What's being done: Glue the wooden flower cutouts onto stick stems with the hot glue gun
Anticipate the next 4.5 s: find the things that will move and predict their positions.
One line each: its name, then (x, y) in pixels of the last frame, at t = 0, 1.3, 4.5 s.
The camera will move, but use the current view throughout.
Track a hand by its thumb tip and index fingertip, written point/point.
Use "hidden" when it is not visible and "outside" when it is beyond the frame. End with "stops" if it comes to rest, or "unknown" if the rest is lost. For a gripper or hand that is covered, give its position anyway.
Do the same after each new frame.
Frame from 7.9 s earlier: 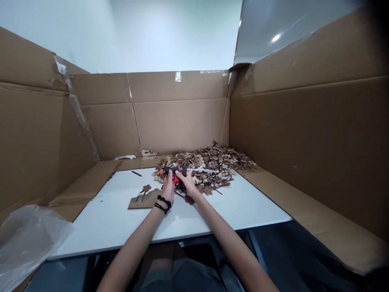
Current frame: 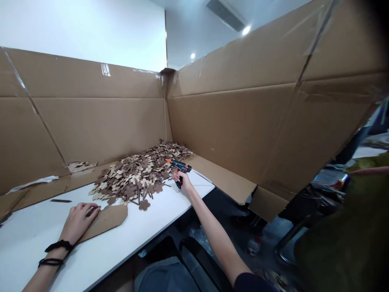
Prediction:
left hand: (98, 209)/(97, 208) (96, 208)/(94, 210) (87, 209)/(90, 200)
right hand: (177, 175)/(180, 179) (173, 168)/(168, 169) (187, 161)/(182, 172)

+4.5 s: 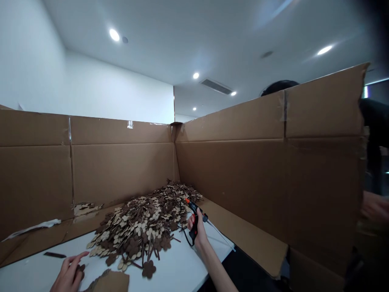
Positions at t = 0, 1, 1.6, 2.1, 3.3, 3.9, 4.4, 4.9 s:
black and orange hot glue gun: (196, 212) (186, 207) (171, 215) (169, 212) (171, 211) (172, 211) stops
wooden flower cutout with stem: (80, 268) (86, 268) (86, 268) (85, 267) (84, 270) (84, 272) (83, 266) (88, 273)
left hand: (82, 268)/(88, 255) (83, 263)/(87, 255) (85, 263)/(89, 256) (87, 264)/(88, 259) (88, 268)/(91, 267) (92, 271)/(91, 269) (85, 263)/(85, 259) (86, 262)/(87, 257)
right hand: (198, 208)/(193, 222) (186, 217)/(185, 214) (175, 229)/(172, 222) (176, 224)/(175, 213) (178, 222)/(177, 212) stops

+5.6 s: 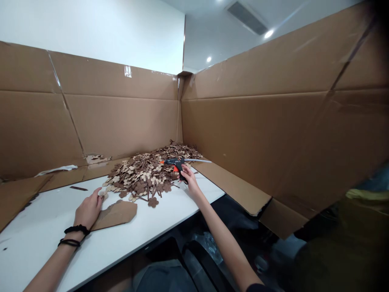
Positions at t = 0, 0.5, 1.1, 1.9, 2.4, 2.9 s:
black and orange hot glue gun: (176, 163) (177, 164) (165, 164) (145, 191) stops
left hand: (101, 196)/(101, 190) (103, 197)/(103, 196) (101, 195)/(100, 190) (101, 194)/(101, 199) stops
right hand: (181, 172)/(181, 165) (182, 172)/(182, 165) (161, 168)/(162, 169) (141, 190)/(151, 197) stops

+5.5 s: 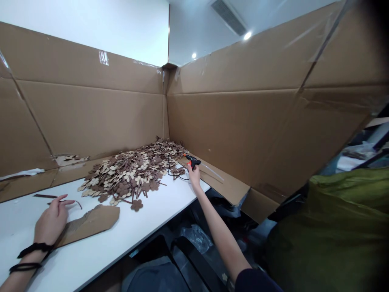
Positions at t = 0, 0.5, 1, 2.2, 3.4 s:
wooden flower cutout with stem: (66, 201) (65, 196) (81, 198) hidden hidden
pile of wooden flower cutouts: (131, 170) (131, 170) (131, 170) (137, 163) (133, 166)
left hand: (63, 203)/(70, 198) (69, 200)/(75, 202) (82, 201)/(84, 199) (123, 186)/(115, 175) (105, 172)/(100, 168)
right hand: (189, 164)/(191, 166) (187, 166)/(191, 163) (187, 167)/(191, 165) (186, 174)/(187, 171) (156, 164)/(156, 157)

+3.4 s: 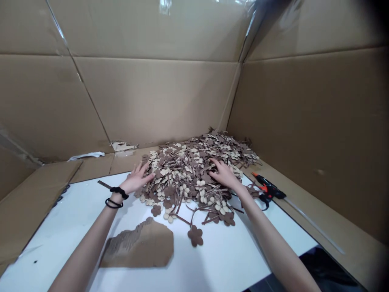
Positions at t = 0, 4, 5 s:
black and orange hot glue gun: (270, 188) (268, 184) (278, 172)
pile of wooden flower cutouts: (185, 173) (196, 192) (196, 192)
wooden flower cutout with stem: (195, 235) (195, 235) (185, 197)
left hand: (154, 172)/(147, 162) (126, 195)/(126, 194) (195, 201)/(189, 201)
right hand: (212, 170)/(212, 158) (265, 188)/(271, 188) (274, 190)/(285, 186)

